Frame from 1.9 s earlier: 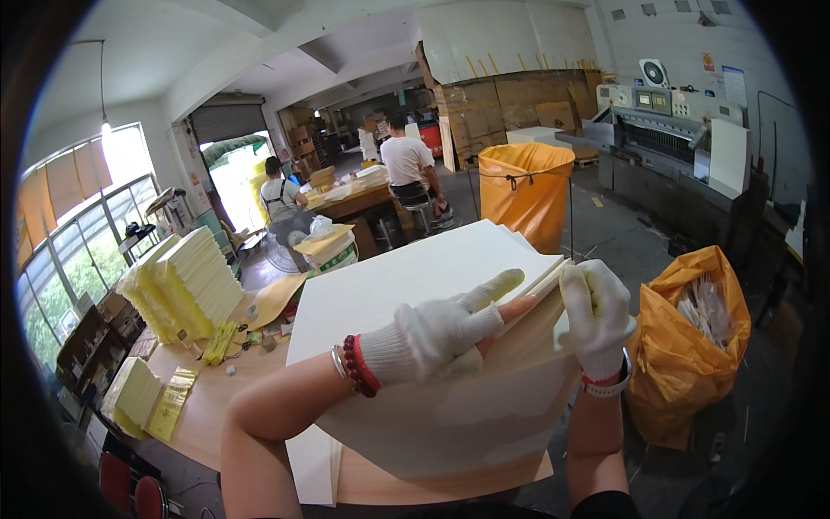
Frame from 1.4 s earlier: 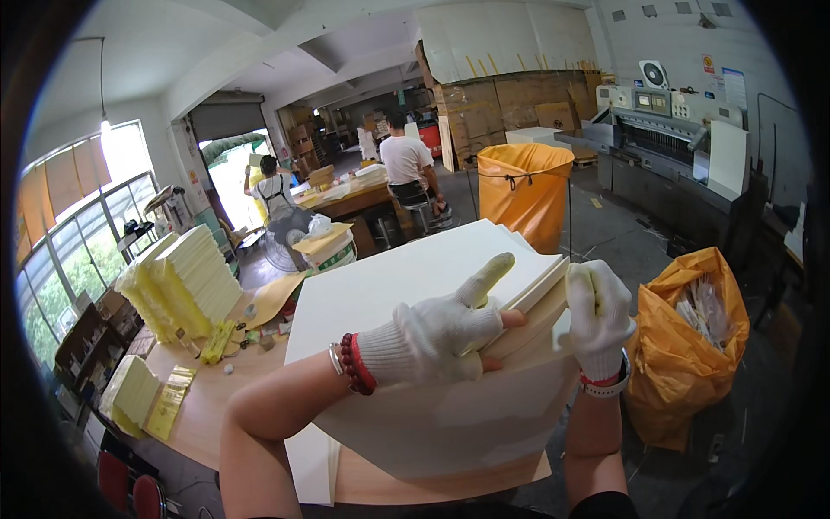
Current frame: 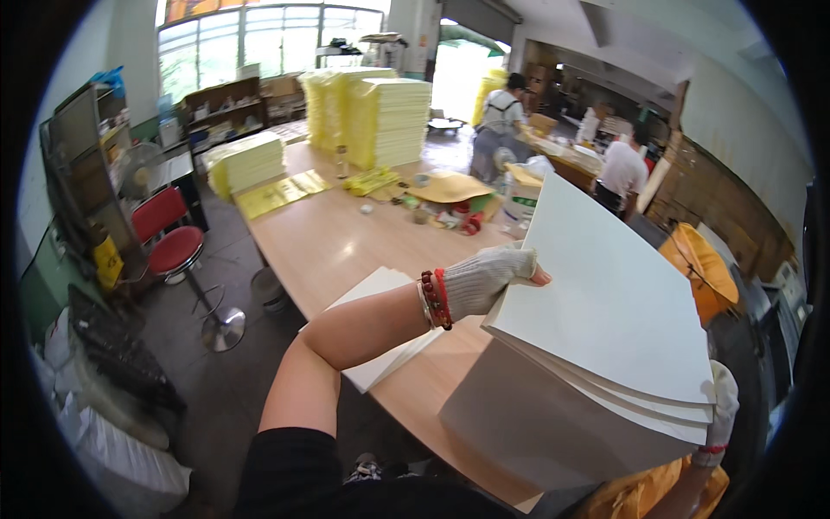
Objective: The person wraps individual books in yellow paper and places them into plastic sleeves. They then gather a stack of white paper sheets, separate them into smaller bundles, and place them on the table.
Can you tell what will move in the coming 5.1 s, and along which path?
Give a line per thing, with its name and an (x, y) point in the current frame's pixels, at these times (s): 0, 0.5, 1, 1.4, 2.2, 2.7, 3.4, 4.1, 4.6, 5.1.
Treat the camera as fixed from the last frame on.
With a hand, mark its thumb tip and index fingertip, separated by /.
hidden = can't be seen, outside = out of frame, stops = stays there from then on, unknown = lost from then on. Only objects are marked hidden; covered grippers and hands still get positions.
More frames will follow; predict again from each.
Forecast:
bundle of white paper sheets: (607, 309) (404, 251) (376, 321) (380, 347) stops
left hand: (544, 272)/(545, 262) (317, 307)/(325, 285) (349, 358)/(346, 352) (341, 336)/(314, 312) (647, 395)/(652, 389) (648, 410)/(654, 380) (649, 402)/(676, 384) (648, 408)/(680, 384) (643, 390)/(682, 393) (652, 402)/(688, 389)
right hand: (720, 377)/(712, 366) (724, 371)/(714, 366) (726, 371)/(716, 371) (732, 383)/(721, 379) (714, 398)/(715, 405) (728, 391)/(724, 394) (721, 395)/(733, 390) (721, 396)/(728, 394) (712, 399)/(728, 389) (712, 403)/(728, 391)

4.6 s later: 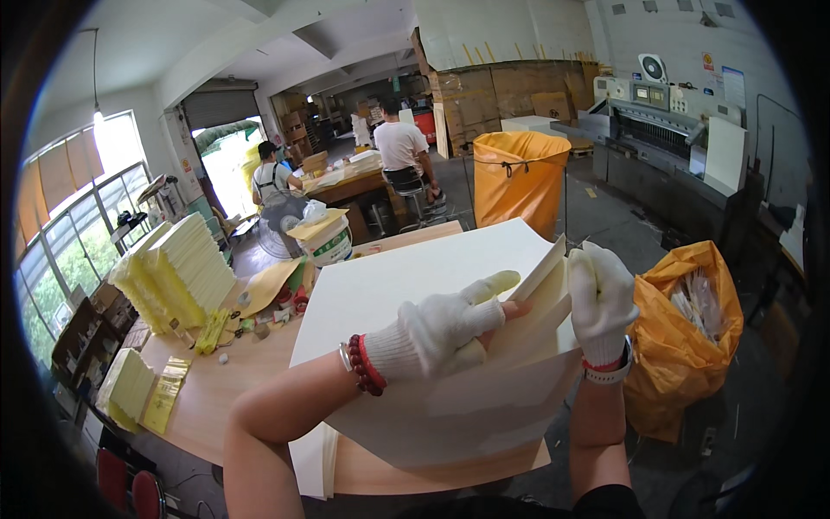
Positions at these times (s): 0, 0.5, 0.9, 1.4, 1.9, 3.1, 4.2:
left hand: (471, 347)/(519, 311) (492, 347)/(518, 307) (476, 327)/(516, 302) (504, 355)/(503, 316) (494, 346)/(514, 309) (480, 342)/(520, 311) (497, 339)/(510, 305)

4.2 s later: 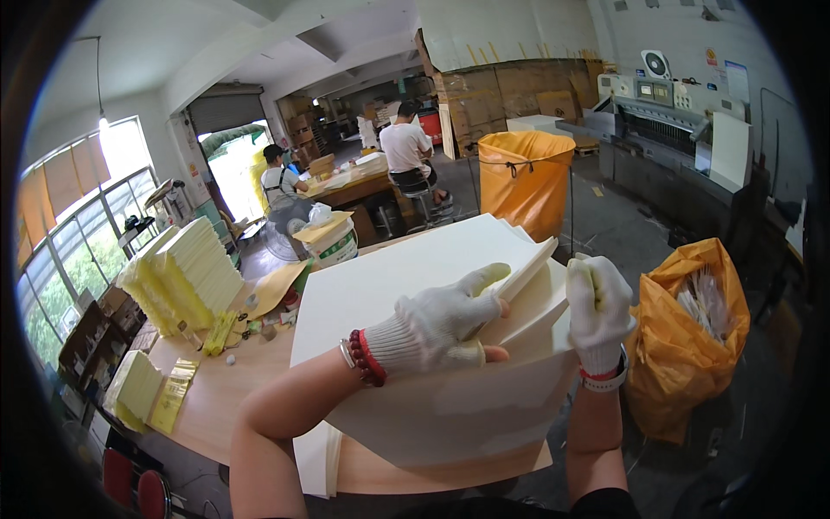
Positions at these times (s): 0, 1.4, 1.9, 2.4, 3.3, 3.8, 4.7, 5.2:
bundle of white paper sheets: (419, 278) (421, 279) (419, 279) (418, 280) (406, 278) (404, 268) (264, 412) (300, 442)
left hand: (492, 340)/(506, 307) (483, 349)/(510, 325) (483, 342)/(515, 318) (492, 360)/(515, 323) (486, 356)/(495, 280) (318, 308)/(328, 296) (265, 472)/(260, 459) (302, 481)/(297, 482)
right hand: (575, 278)/(574, 267) (575, 267)/(576, 280) (568, 276)/(570, 276) (571, 272)/(578, 272) (533, 249)/(527, 262) (583, 247)/(570, 236) (582, 236)/(568, 238) (570, 259)/(564, 240)

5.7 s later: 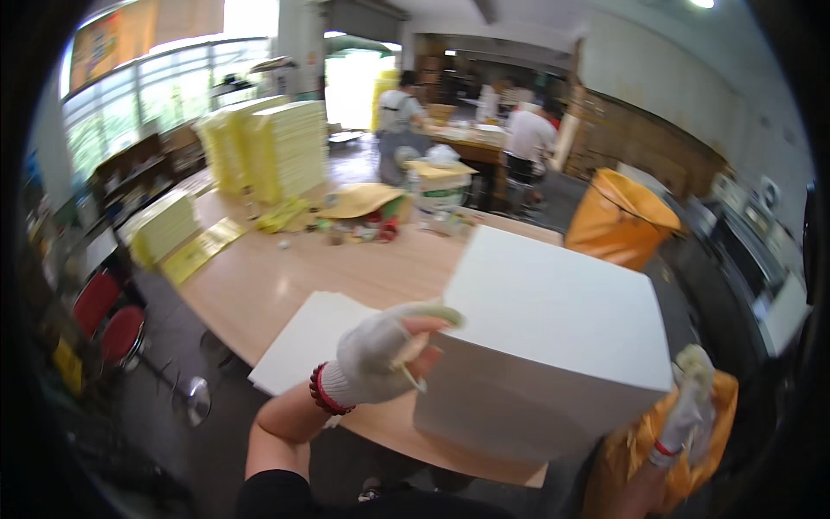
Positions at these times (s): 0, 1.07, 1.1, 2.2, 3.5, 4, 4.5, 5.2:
left hand: (430, 347)/(448, 323) (602, 368)/(600, 348) (600, 369)/(600, 346) (601, 367)/(639, 345) (603, 351)/(646, 348) (606, 375)/(623, 344) (609, 369)/(629, 343) (601, 372)/(628, 350)
right hand: (698, 380)/(697, 354) (682, 331)/(676, 341) (683, 330)/(675, 343) (682, 329)/(677, 337) (673, 338)/(687, 329) (672, 338)/(687, 326) (683, 333)/(683, 334) (671, 338)/(681, 330)

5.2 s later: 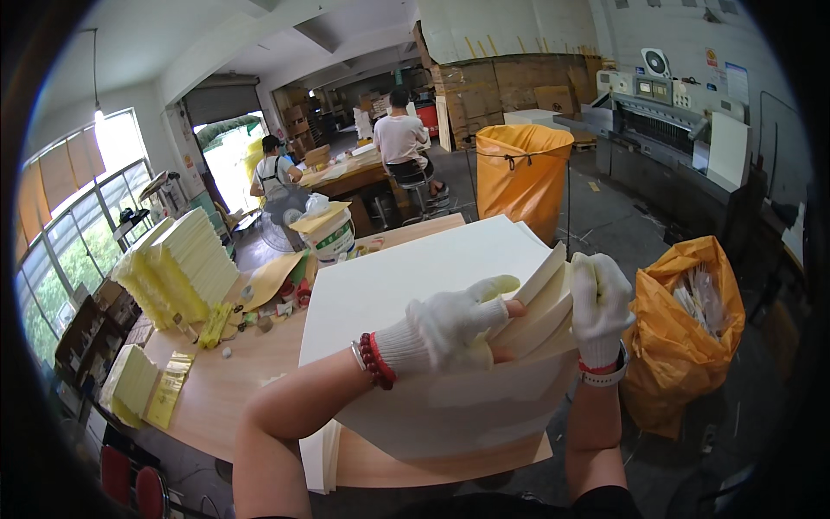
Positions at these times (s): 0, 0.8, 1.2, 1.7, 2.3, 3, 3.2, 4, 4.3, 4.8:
bundle of white paper sheets: (425, 278) (426, 276) (428, 277) (427, 274) (432, 273) (431, 273) (430, 274) (429, 274) (419, 277) (408, 276)
left hand: (499, 353)/(518, 317) (502, 357)/(519, 314) (481, 340)/(524, 321) (509, 350)/(512, 308) (503, 340)/(526, 313) (501, 346)/(528, 313) (504, 357)/(524, 316) (501, 358)/(524, 320) (494, 348)/(521, 308) (494, 357)/(509, 290)
right hand: (573, 273)/(578, 261) (578, 271)/(583, 262) (573, 275)/(580, 266) (576, 276)/(581, 264) (579, 270)/(579, 267) (575, 273)/(579, 266) (576, 272)/(576, 269) (574, 277)/(578, 272) (597, 276)/(605, 266) (537, 255)/(528, 267)

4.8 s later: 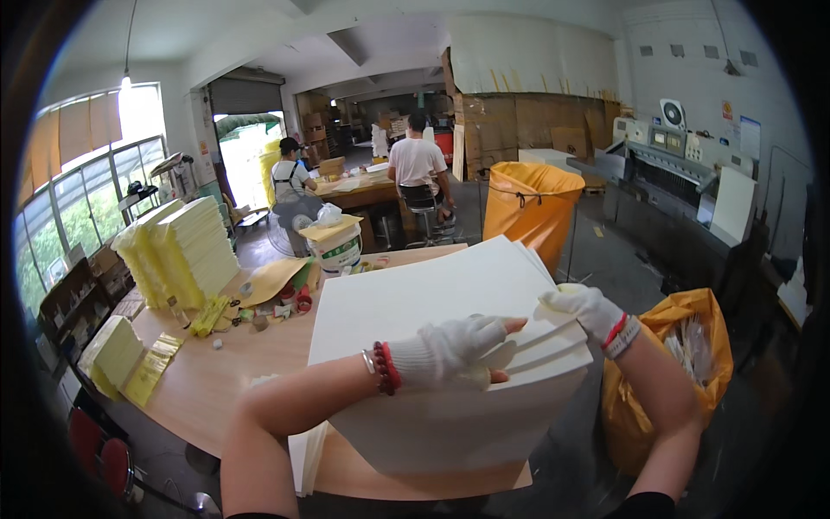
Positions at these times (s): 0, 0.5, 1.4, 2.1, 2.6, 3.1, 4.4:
bundle of white paper sheets: (428, 296) (431, 285) (248, 385) (283, 429) (313, 452) stops
left hand: (497, 380)/(518, 321) (329, 324)/(342, 312) (234, 460)/(229, 444) (278, 478)/(260, 477) (443, 381)/(452, 365) (492, 378)/(492, 370) (500, 381)/(517, 343)
right hand: (546, 292)/(535, 303) (580, 297)/(568, 284) (579, 281)/(567, 290) (585, 283)/(575, 290) (588, 355)/(589, 343) (567, 316)/(575, 324) (576, 316)/(581, 302)

